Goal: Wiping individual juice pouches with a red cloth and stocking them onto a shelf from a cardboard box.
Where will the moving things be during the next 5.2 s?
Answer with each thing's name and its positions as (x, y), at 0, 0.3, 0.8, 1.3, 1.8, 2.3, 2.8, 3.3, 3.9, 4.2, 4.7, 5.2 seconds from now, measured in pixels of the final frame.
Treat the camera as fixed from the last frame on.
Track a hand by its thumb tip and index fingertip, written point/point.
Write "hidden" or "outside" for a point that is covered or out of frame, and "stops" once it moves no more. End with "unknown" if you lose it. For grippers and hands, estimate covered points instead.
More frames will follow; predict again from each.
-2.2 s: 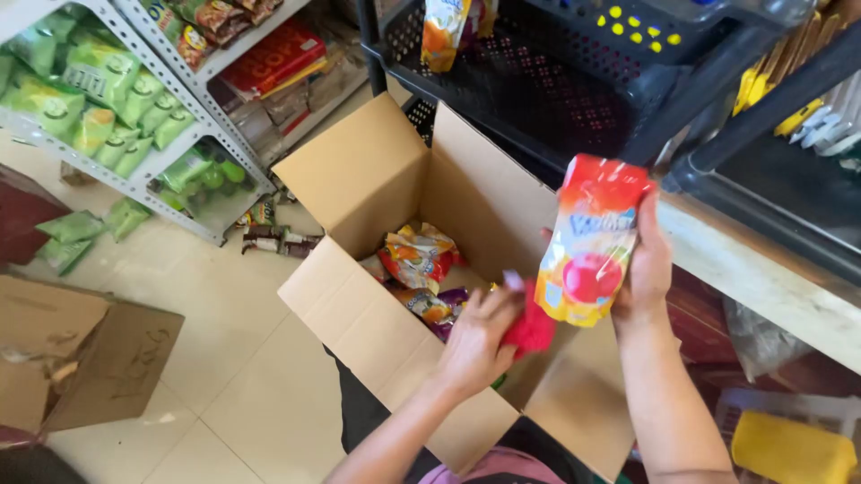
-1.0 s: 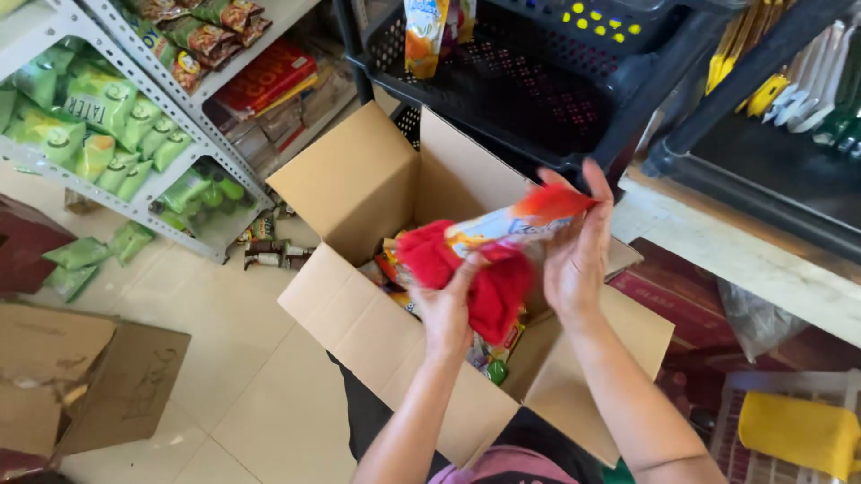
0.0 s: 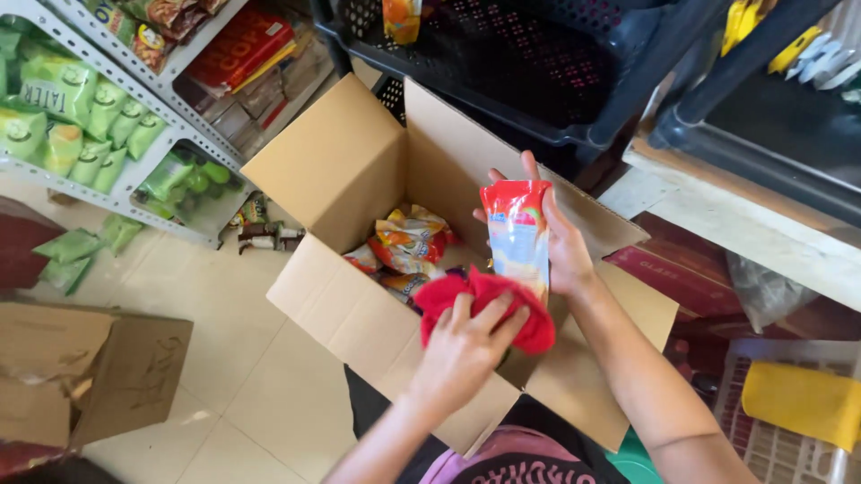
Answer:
red cloth: (491, 304) (492, 236) (475, 283) (474, 250) (520, 241) (471, 332) (468, 321) (440, 226) (496, 198) (476, 259) (520, 299) (444, 241)
red apple juice pouch: (518, 239) (495, 200) (527, 247) (549, 233) (519, 211) (530, 220) (515, 230) (509, 260) (505, 289) (534, 239) (533, 223) (460, 233)
left hand: (500, 340)/(521, 304) (516, 255)/(522, 220) (475, 278)/(475, 244) (476, 265)/(467, 227) (543, 273)/(555, 256) (463, 357)/(487, 337) (507, 325)/(518, 295) (481, 249)/(497, 223) (507, 236)/(540, 206) (462, 257)/(483, 231) (506, 315)/(531, 295) (482, 228)/(458, 212)
right hand: (548, 189)/(522, 157) (531, 186)/(520, 152) (580, 184)/(560, 146) (624, 169)/(604, 129) (570, 179)/(556, 139) (597, 153)/(573, 112) (573, 177)/(542, 143) (564, 200)/(541, 169) (575, 190)/(552, 152) (605, 177)/(584, 133) (589, 173)/(574, 128) (509, 222)/(533, 160)

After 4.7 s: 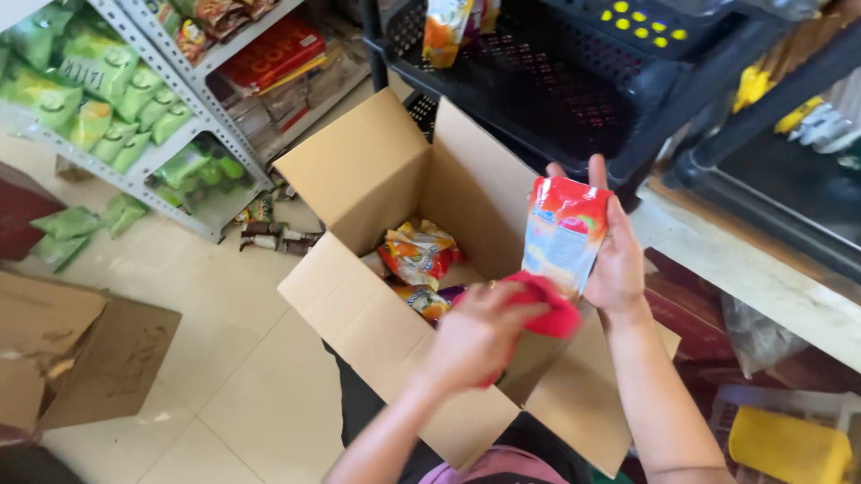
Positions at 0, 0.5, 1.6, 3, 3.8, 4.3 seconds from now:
red cloth: (535, 309) (472, 246) (429, 225) (376, 258) (384, 246) (491, 307)
red apple juice pouch: (562, 235) (507, 234) (497, 57) hidden (439, 21) (439, 21)
orange juice pouch: hidden hidden hidden (429, 231) (481, 218) (558, 193)
left hand: (520, 323)/(547, 307) (510, 237)/(489, 220) (424, 261)/(427, 219) (353, 251)/(324, 274) (384, 237)/(348, 239) (481, 280)/(469, 267)
right hand: (613, 198)/(601, 156) (538, 233)/(565, 180) (509, 52)/(515, 46) (424, 207)/(438, 215) (472, 190)/(470, 187) (623, 131)/(553, 129)

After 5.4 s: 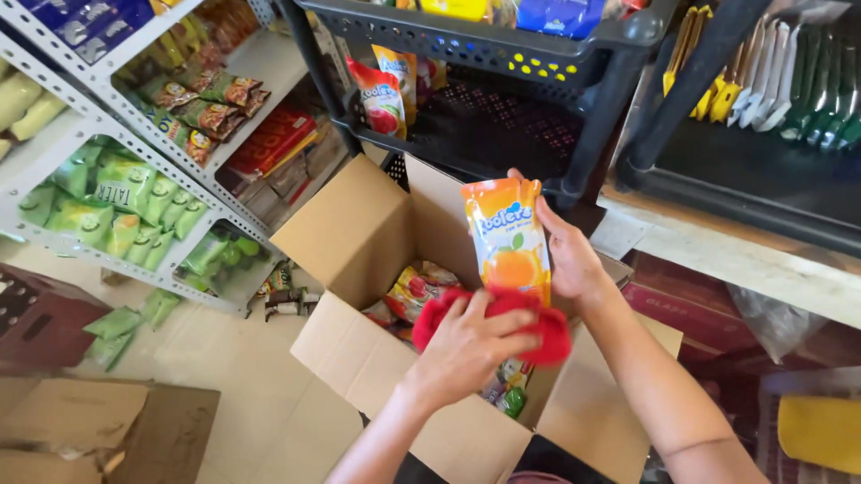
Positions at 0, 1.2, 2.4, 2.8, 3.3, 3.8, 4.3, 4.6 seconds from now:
red cloth: (504, 323) (467, 371) (495, 347) (440, 333) (428, 248) (416, 264) (474, 308) (483, 310)
orange juice pouch: (509, 242) (528, 242) (541, 241) (522, 238) (482, 301) (474, 315) (476, 255) (492, 242)
left hand: (502, 343)/(537, 340) (472, 339)/(478, 317) (479, 290)/(480, 280) (401, 300)/(414, 295) (408, 228)/(409, 211) (386, 245)/(389, 245) (469, 265)/(452, 248) (487, 313)/(479, 274)
right hand: (538, 200)/(515, 172) (560, 198)/(532, 172) (529, 248)/(519, 218) (549, 215)/(530, 212) (493, 260)/(486, 266) (455, 294)/(446, 308) (464, 276)/(474, 232) (506, 223)/(487, 225)

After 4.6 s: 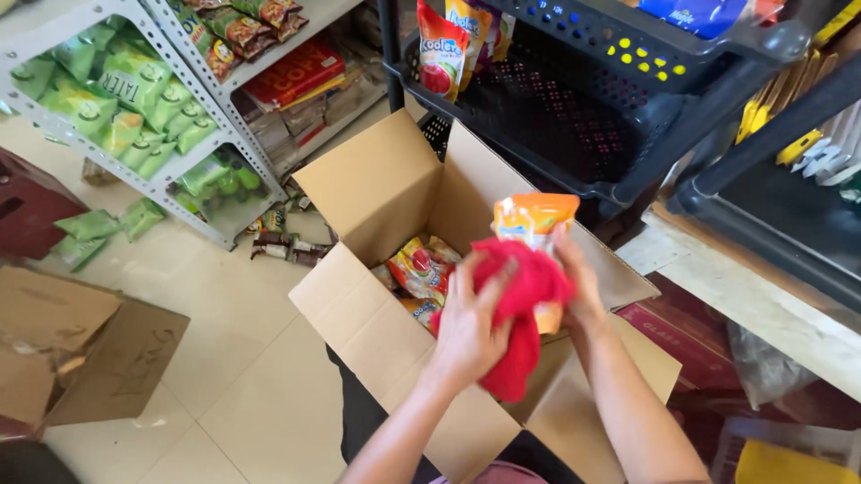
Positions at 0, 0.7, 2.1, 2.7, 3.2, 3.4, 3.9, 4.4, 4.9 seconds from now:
red cloth: (515, 302) (499, 247) (453, 218) (452, 244) (483, 328) (517, 306) (545, 277) (521, 274) (466, 320)
orange juice pouch: (535, 235) (531, 321) (534, 251) (539, 267) (620, 204) (574, 226) (579, 204) (561, 209) (504, 251)
left hand: (519, 306)/(520, 266) (492, 279)/(525, 242) (440, 201)/(443, 199) (434, 207)/(445, 216) (489, 310)/(489, 301) (527, 285)/(511, 252) (524, 312)/(567, 265) (554, 280)/(520, 227) (471, 293)/(457, 270)
right hand: (558, 219)/(531, 216) (563, 250)/(527, 279) (538, 254)/(542, 253) (557, 234)/(555, 229) (691, 181)/(629, 149) (607, 207)/(570, 187) (608, 184)/(566, 178) (573, 189)/(563, 166) (532, 229)/(516, 220)

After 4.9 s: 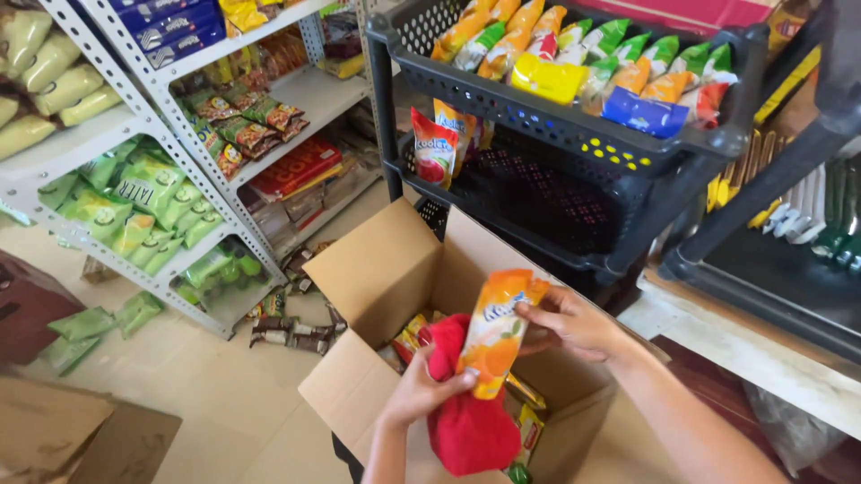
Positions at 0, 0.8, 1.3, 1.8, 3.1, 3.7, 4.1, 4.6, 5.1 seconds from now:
red cloth: (467, 406) (424, 359) (415, 358) (426, 358) (359, 336) (379, 333) (506, 298) (491, 301) (486, 342)
orange juice pouch: (498, 331) (512, 149) (496, 149) (496, 155) hidden (494, 143) stops
orange juice pouch: hidden hidden hidden hidden hidden (498, 298) (503, 383) (511, 363) (528, 339)
left hand: (470, 377)/(453, 351) (416, 354)/(412, 319) (410, 351)/(404, 312) (422, 347)/(412, 315) (338, 326)/(317, 337) (355, 295)/(332, 312) (532, 315)/(524, 273) (499, 296)/(489, 255) (492, 326)/(469, 290)
right hand: (523, 310)/(506, 300) (531, 129)/(538, 132) (517, 138)/(525, 140) (515, 144)/(549, 150) (437, 391)/(444, 382) (511, 293)/(513, 294) (537, 287)/(511, 280) (546, 321)/(504, 301) (559, 299)/(510, 288)

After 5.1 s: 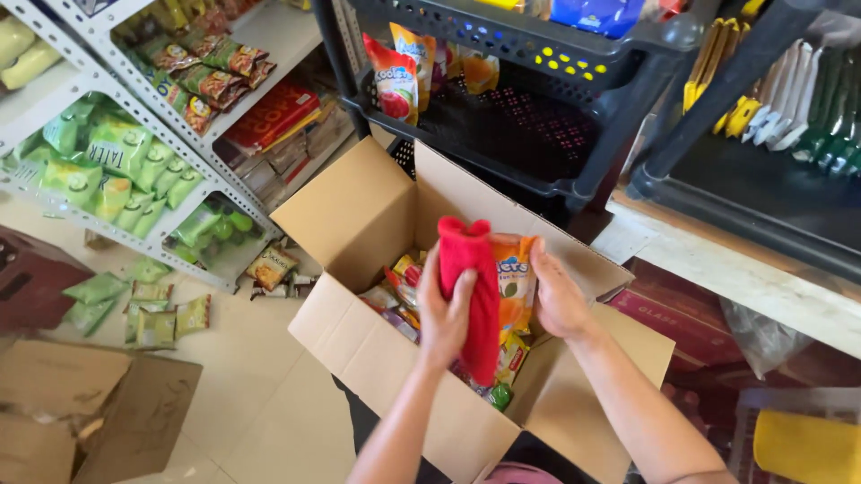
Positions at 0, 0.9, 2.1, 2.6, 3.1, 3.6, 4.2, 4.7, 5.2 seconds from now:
red cloth: (471, 289) (415, 243) (488, 317) (517, 299) (495, 270) (480, 302) (402, 275) (465, 227) (497, 281)
orange juice pouch: (513, 282) (512, 281) (517, 244) (547, 232) (527, 292) (515, 276) (489, 282) (490, 285) (514, 208)
left hand: (476, 272)/(452, 239) (403, 211)/(415, 224) (509, 333)/(520, 310) (525, 338)/(560, 311) (505, 231)/(477, 181) (479, 288)/(468, 251) (375, 227)/(349, 231) (452, 215)/(449, 227) (481, 312)/(483, 280)
right hand: (542, 240)/(493, 233) (529, 234)/(518, 242) (527, 233)/(512, 208) (593, 195)/(539, 173) (545, 244)/(507, 229) (543, 221)/(493, 218) (488, 283)/(484, 283) (480, 298)/(478, 295) (514, 195)/(530, 208)

